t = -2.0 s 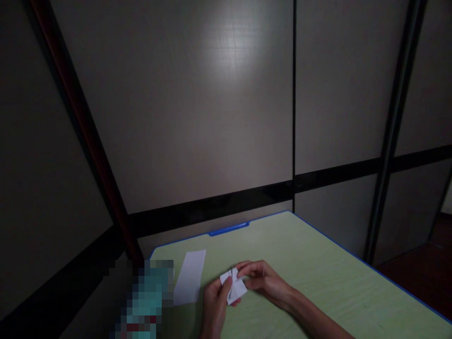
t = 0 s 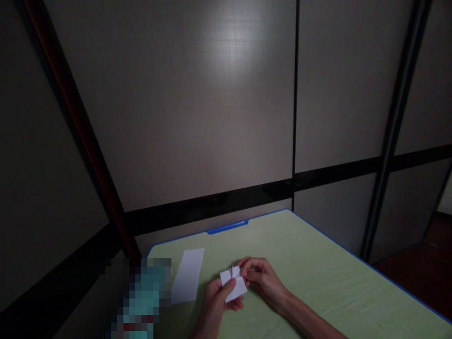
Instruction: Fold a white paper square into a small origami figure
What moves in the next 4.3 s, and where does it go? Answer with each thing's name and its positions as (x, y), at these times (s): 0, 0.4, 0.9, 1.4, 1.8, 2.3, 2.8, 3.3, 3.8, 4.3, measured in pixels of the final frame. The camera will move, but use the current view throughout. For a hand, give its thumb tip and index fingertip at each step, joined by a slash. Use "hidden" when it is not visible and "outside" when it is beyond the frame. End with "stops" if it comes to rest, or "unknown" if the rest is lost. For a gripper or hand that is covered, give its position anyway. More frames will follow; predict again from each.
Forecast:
folded white origami paper: (233, 284) (235, 285) (236, 284) (240, 287) (242, 289) (241, 291) (240, 288) stops
left hand: (238, 277)/(241, 283) (239, 280)/(241, 285) (239, 282)/(242, 285) (241, 284)/(244, 295) (245, 285)/(247, 299) (243, 280)/(247, 294) (243, 280)/(247, 283) (244, 284)/(246, 282) (244, 283)/(245, 282) (242, 283)/(243, 280)
right hand: (243, 276)/(243, 276) (240, 276)/(242, 274) (240, 275)/(244, 274) (241, 280)/(239, 272) (240, 276)/(240, 275) (238, 274)/(241, 276) (239, 277)/(244, 280) (242, 274)/(244, 280) (238, 281)/(243, 280) (243, 267)/(246, 280)

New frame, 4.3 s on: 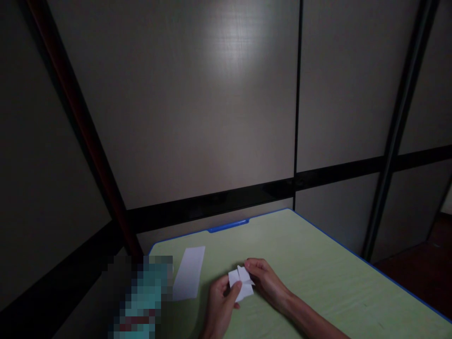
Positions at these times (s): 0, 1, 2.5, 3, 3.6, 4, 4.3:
left hand: (243, 282)/(245, 278) (241, 280)/(242, 286) (238, 277)/(238, 281) (237, 279)/(239, 283) (238, 282)/(239, 289) (240, 284)/(241, 293) (243, 284)/(245, 292)
right hand: (244, 265)/(247, 278) (240, 276)/(247, 283) (240, 282)/(240, 270) (241, 282)/(239, 279) (241, 280)/(241, 280) stops

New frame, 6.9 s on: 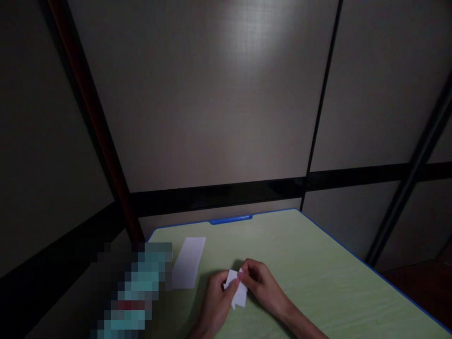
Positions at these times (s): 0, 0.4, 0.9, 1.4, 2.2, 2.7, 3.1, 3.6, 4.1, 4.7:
folded white origami paper: (237, 287) (235, 289) (236, 287) (240, 292) (234, 275) (233, 277) (235, 274) (234, 273) (231, 275) (229, 270)
left hand: (242, 277)/(243, 284) (242, 279)/(241, 286) (242, 277)/(241, 284) (244, 281)/(244, 287) (240, 274)/(240, 282) (239, 273)/(241, 274) (239, 273)/(240, 276) (239, 274)/(239, 278) (235, 274)/(238, 276) (233, 269)/(234, 274)
right hand: (238, 272)/(244, 280) (240, 272)/(245, 282) (239, 273)/(245, 281) (241, 269)/(245, 282) (240, 274)/(244, 271) (240, 275)/(243, 274) (241, 274)/(244, 272) (240, 275)/(241, 274) (241, 281)/(244, 288) (246, 263)/(248, 268)

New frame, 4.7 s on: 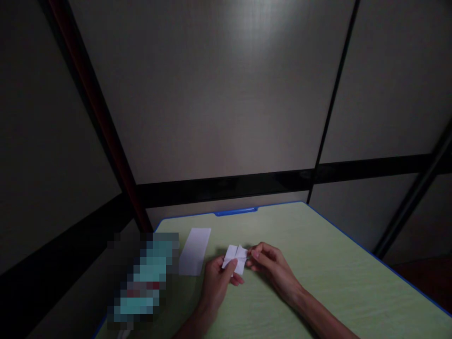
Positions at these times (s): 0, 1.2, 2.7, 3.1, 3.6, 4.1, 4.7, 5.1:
folded white origami paper: (235, 260) (238, 261) (237, 266) (237, 267) (240, 269) (241, 267) (243, 273) (241, 272)
left hand: (239, 259)/(240, 264) (243, 262)/(244, 264) (243, 262)/(244, 262) (244, 263)/(246, 264) (247, 264)/(249, 267) (244, 262)/(248, 263) (247, 268)/(253, 270) (247, 268)/(252, 270)
right hand: (252, 254)/(254, 259) (248, 259)/(251, 268) (248, 264)/(252, 271) (244, 266)/(249, 269) (246, 265)/(253, 271) (247, 259)/(252, 268) (249, 269)/(255, 276) (252, 266)/(255, 276)

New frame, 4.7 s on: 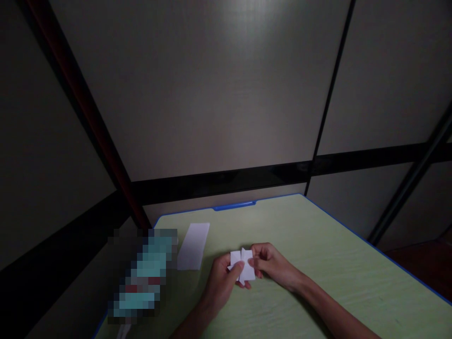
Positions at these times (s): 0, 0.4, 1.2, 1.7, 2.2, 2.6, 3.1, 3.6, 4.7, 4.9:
folded white origami paper: (242, 266) (241, 265) (243, 267) (244, 265) (248, 272) (247, 269) (246, 269) (247, 269) (248, 269) (243, 261)
left hand: (246, 261)/(252, 263) (246, 261)/(251, 263) (248, 262)/(253, 263) (246, 260)/(251, 264) (253, 268)/(254, 274) (250, 264)/(253, 270) (251, 265)/(251, 269) (252, 263)/(253, 265) (252, 265)/(253, 270) (248, 258)/(250, 263)
right hand: (248, 262)/(255, 268) (251, 259)/(254, 268) (250, 259)/(258, 271) (249, 259)/(256, 269) (247, 261)/(254, 267) (248, 254)/(254, 265) (245, 255)/(253, 268) (249, 251)/(254, 265) stops

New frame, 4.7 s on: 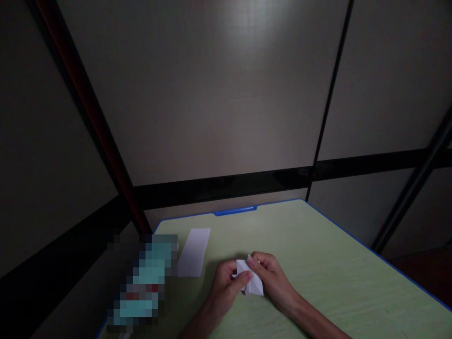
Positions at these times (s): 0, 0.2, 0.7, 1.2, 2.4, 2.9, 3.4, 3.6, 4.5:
folded white origami paper: (249, 277) (244, 268) (241, 266) (245, 260) (244, 257) (246, 258) (242, 257) (240, 256) (243, 264)
left hand: (253, 272)/(255, 278) (249, 265)/(251, 270) (245, 262)/(247, 264) (249, 266)/(249, 275) (240, 257)/(241, 265) (242, 262)/(240, 273) (237, 257)/(237, 262) (236, 257)/(236, 260) (228, 261)/(231, 251)
right hand: (249, 259)/(255, 275) (249, 258)/(257, 277) (248, 259)/(255, 277) (251, 253)/(254, 266) (251, 257)/(255, 264) (253, 253)/(256, 264) (253, 252)/(258, 266) (252, 252)/(258, 266) (250, 258)/(250, 259)

